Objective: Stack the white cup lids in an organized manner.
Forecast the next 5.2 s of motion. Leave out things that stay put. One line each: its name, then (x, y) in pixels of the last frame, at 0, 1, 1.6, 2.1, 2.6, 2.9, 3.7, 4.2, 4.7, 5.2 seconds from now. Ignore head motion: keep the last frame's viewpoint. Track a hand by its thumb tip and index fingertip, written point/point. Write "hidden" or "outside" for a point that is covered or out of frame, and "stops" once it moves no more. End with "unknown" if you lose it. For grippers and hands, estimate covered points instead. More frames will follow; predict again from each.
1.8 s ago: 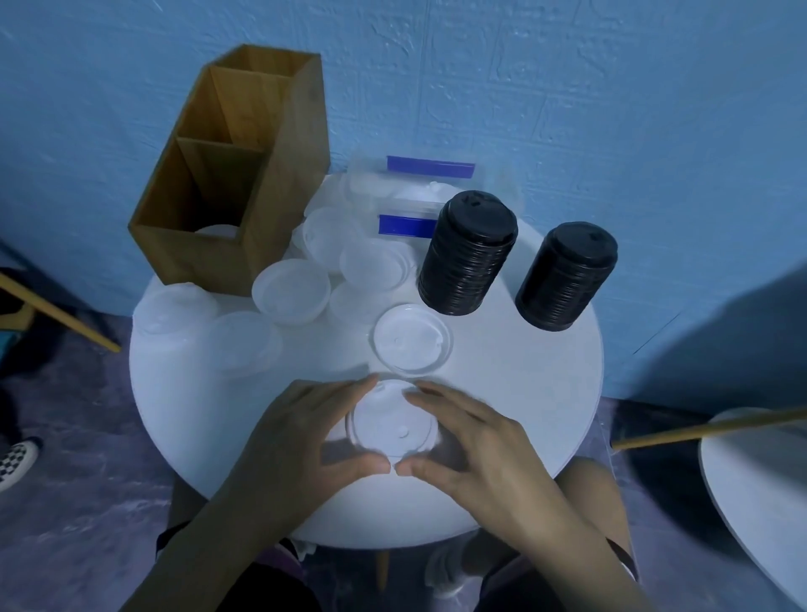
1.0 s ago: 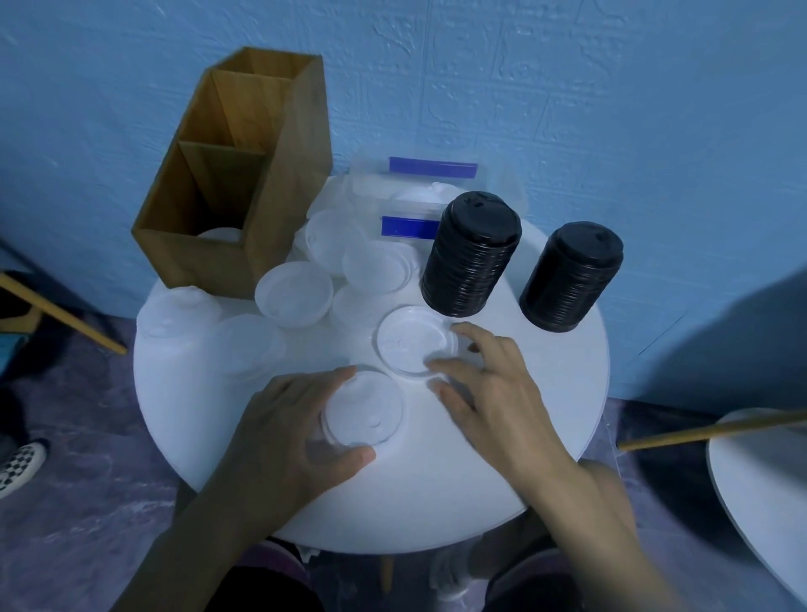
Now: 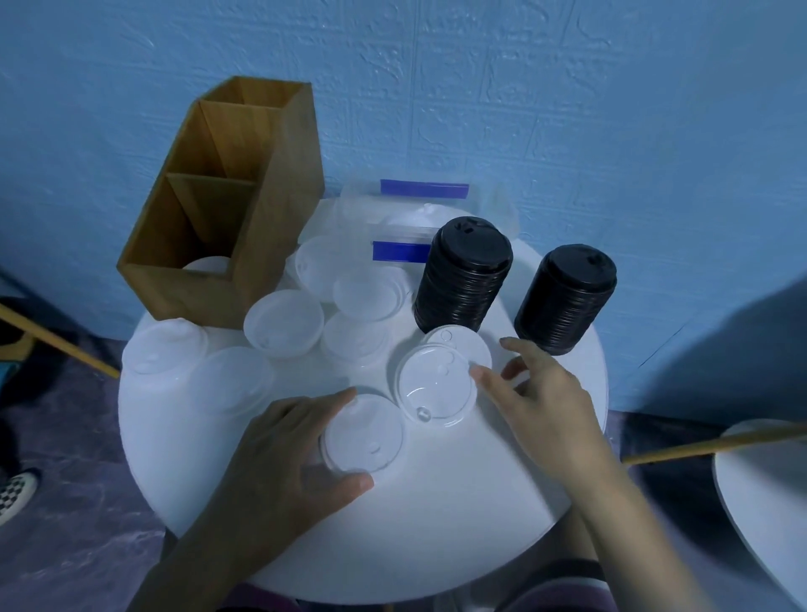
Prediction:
stack of white cup lids: (363, 435) (379, 432) (383, 461) (376, 445) (384, 435) (392, 433) (385, 423) (349, 422) (345, 426) (352, 430)
white cup lid: (435, 384) (438, 397) (382, 456) (375, 441) (384, 428) hidden hidden hidden hidden hidden
white cup lid: (458, 351) (458, 351) (458, 351) (458, 351) (439, 378) (393, 428) (381, 420) (338, 421) (327, 422) (336, 429)
white cup lid: (368, 293) (368, 293) (368, 293) (368, 293) (368, 293) (368, 293) (368, 293) (368, 293) (363, 302) (439, 359)
left hand: (368, 482)/(353, 395) (380, 481)/(365, 403) (371, 520)/(355, 416) (363, 494)/(358, 403) (380, 482)/(362, 402) (383, 470)/(361, 391) (377, 471)/(355, 380) (338, 460)/(330, 387) (335, 466)/(329, 396) (344, 478)/(340, 405)
right hand: (474, 367)/(495, 340) (428, 446)/(447, 354) (374, 507)/(392, 397) (408, 438)/(421, 381) (432, 404)/(450, 337) (405, 465)/(393, 386) (387, 462)/(392, 375) (373, 390)/(371, 366) (380, 332)/(369, 324) (460, 369)/(461, 372)

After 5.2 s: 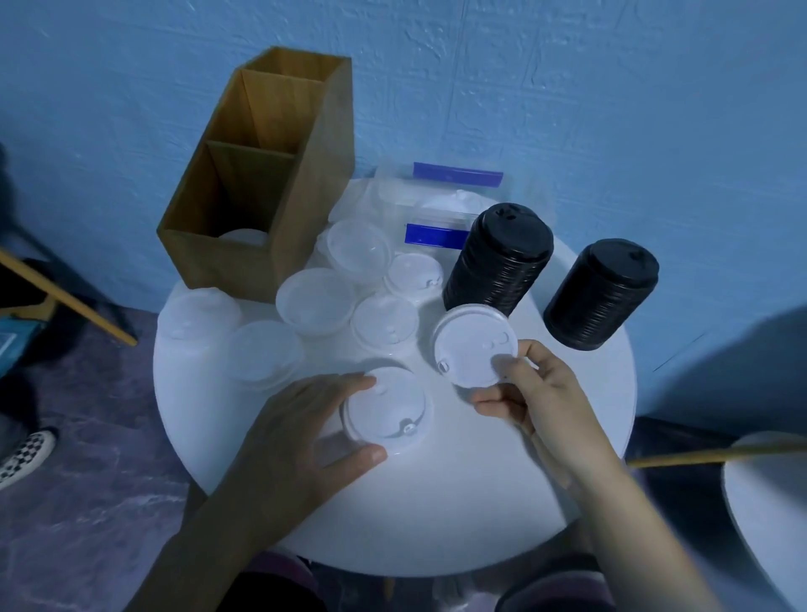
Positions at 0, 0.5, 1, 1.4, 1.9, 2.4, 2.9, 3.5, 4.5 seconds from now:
stack of white cup lids: (386, 409) (394, 408) (409, 406) (413, 406) (414, 403) (397, 399) (395, 399) (392, 387) (367, 410)
white cup lid: (474, 346) (426, 394) (414, 398) (415, 399) (417, 396) (397, 393) (395, 391) (393, 381) (366, 404)
white cup lid: (386, 322) (386, 322) (386, 322) (386, 322) (386, 322) (386, 322) (386, 322) (386, 322) (422, 349)
left hand: (377, 455)/(374, 384) (396, 444)/(381, 367) (417, 460)/(380, 374) (420, 459)/(382, 390) (414, 456)/(380, 389) (391, 449)/(363, 353) (387, 436)/(360, 363) (363, 413)/(360, 345) (380, 481)/(357, 361)
right hand: (495, 357)/(496, 360) (446, 369)/(432, 359) (425, 386)/(434, 374) (406, 449)/(421, 361) (404, 445)/(433, 379) (409, 433)/(415, 354) (396, 448)/(407, 351) (405, 425)/(410, 345) (411, 389)/(442, 345)

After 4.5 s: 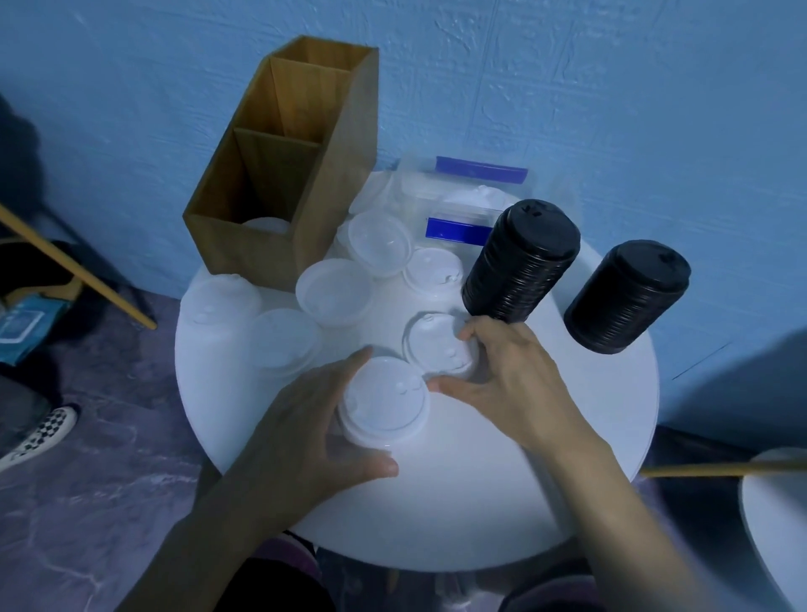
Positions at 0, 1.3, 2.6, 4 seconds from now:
stack of white cup lids: (383, 403) (405, 392) (435, 386) (428, 404)
white cup lid: (440, 344) (407, 383) (438, 380) (430, 398)
white cup lid: (281, 341) (281, 341) (337, 363) (367, 343)
white cup lid: (221, 304) (221, 304) (272, 316) (346, 288)
white cup lid: (334, 290) (334, 290) (334, 290) (432, 307)
left hand: (394, 474)/(375, 353) (416, 446)/(389, 342) (351, 379)/(335, 335) (449, 460)/(420, 356)
right hand: (428, 384)/(459, 342) (392, 423)/(420, 340) (429, 425)/(444, 340) (451, 346)/(443, 340)

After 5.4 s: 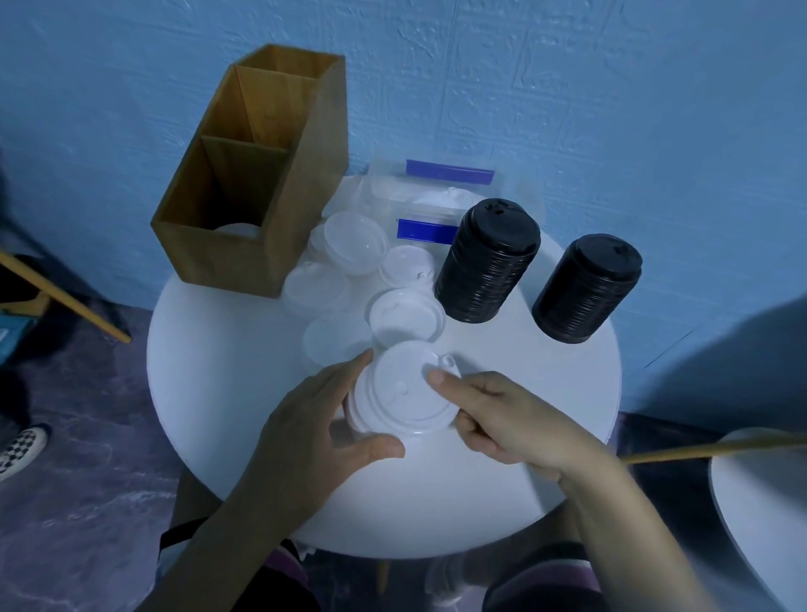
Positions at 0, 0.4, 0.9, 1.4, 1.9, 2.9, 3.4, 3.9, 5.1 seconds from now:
white cup lid: (414, 385) (397, 391) (388, 397) (387, 396) (388, 397) (390, 395) hidden hidden hidden
white cup lid: (406, 318) (406, 318) (404, 319) (436, 318) (416, 330) (445, 345) (395, 387) (390, 393) hidden
white cup lid: hidden hidden hidden hidden hidden (416, 325) (416, 325) (416, 325) (402, 387)
right hand: (427, 366)/(470, 418) (408, 385)/(431, 381) (435, 354)/(420, 324) (427, 362)/(452, 360) (416, 356)/(423, 362) (468, 333)/(457, 315) (425, 374)/(417, 354) (414, 402)/(407, 355) (411, 366)/(411, 347)

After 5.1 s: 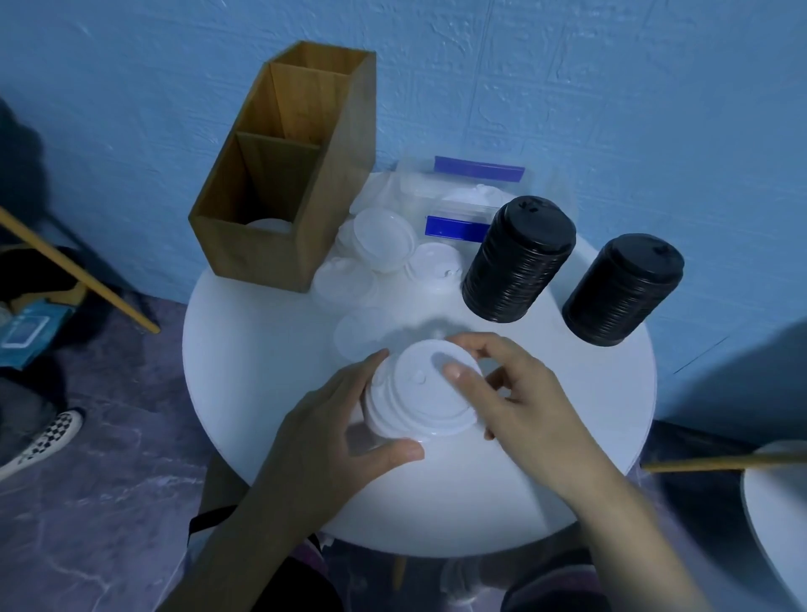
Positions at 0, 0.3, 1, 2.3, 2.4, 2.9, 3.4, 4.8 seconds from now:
stack of white cup lids: (403, 401) (403, 400) (412, 404) (327, 395) (319, 389) (401, 379) (403, 383) (473, 380)
white cup lid: (368, 337) (368, 337) (368, 337) (379, 335) (406, 344) (457, 333) (408, 369) (481, 366)
white cup lid: (435, 385) (434, 405) (428, 387) (328, 387) (320, 383) (401, 371) hidden hidden
white cup lid: (383, 240) (383, 240) (383, 240) (383, 240) (383, 240) (383, 240) (383, 240) (353, 281)
left hand: (423, 460)/(397, 357) (415, 433)/(387, 360) (413, 461)/(393, 369) (343, 451)/(316, 354) (339, 452)/(308, 354) (432, 429)/(385, 342) (404, 439)/(376, 358) (360, 308)/(349, 315)
right hand: (445, 365)/(443, 345) (425, 472)/(432, 343) (403, 435)/(431, 347) (388, 367)/(386, 347) (407, 381)/(427, 364) (450, 370)/(472, 306) (396, 410)/(411, 328) (473, 413)/(480, 339)

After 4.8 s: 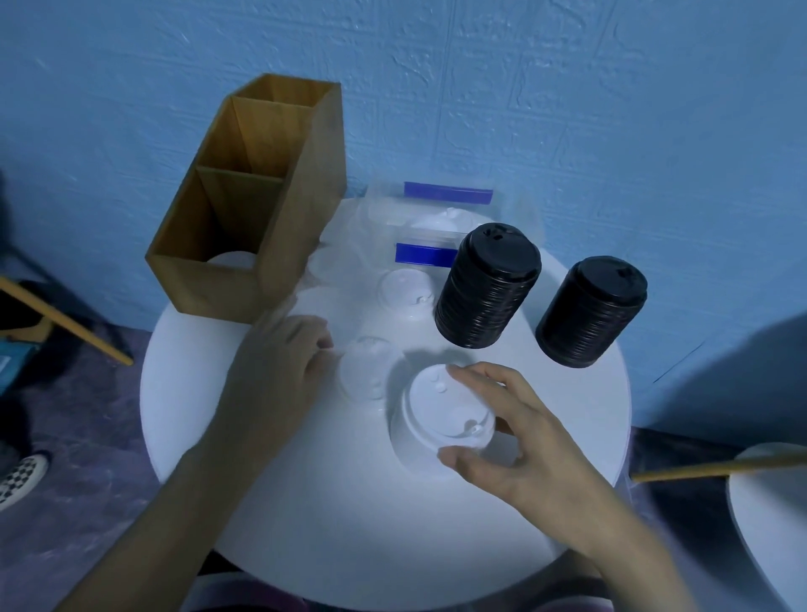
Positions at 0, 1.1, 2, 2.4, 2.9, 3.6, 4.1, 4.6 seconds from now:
stack of white cup lids: (441, 419) (408, 430) (418, 417) (419, 419) (436, 421) (430, 433) (423, 432) (417, 427)
white cup lid: (448, 405) (415, 413) hidden hidden hidden hidden hidden hidden
white cup lid: (372, 370) (372, 370) (372, 370) (372, 370) (350, 383) (338, 402) (400, 405) (425, 416)
white cup lid: (318, 318) (409, 332) (424, 400) (426, 402) (444, 407) (436, 418) (434, 420) hidden
left hand: (327, 345)/(316, 351) (365, 339)/(375, 327) (440, 482)/(397, 370) (436, 482)/(398, 373) (367, 422)/(353, 401) (366, 437)/(330, 406) (396, 448)/(384, 354) (404, 458)/(412, 374)
right hand: (443, 454)/(448, 374) (393, 390)/(432, 287) (408, 437)/(437, 372) (416, 444)/(437, 369) (441, 449)/(452, 371) (432, 481)/(444, 386) (427, 473)/(438, 366) (430, 453)/(436, 372)

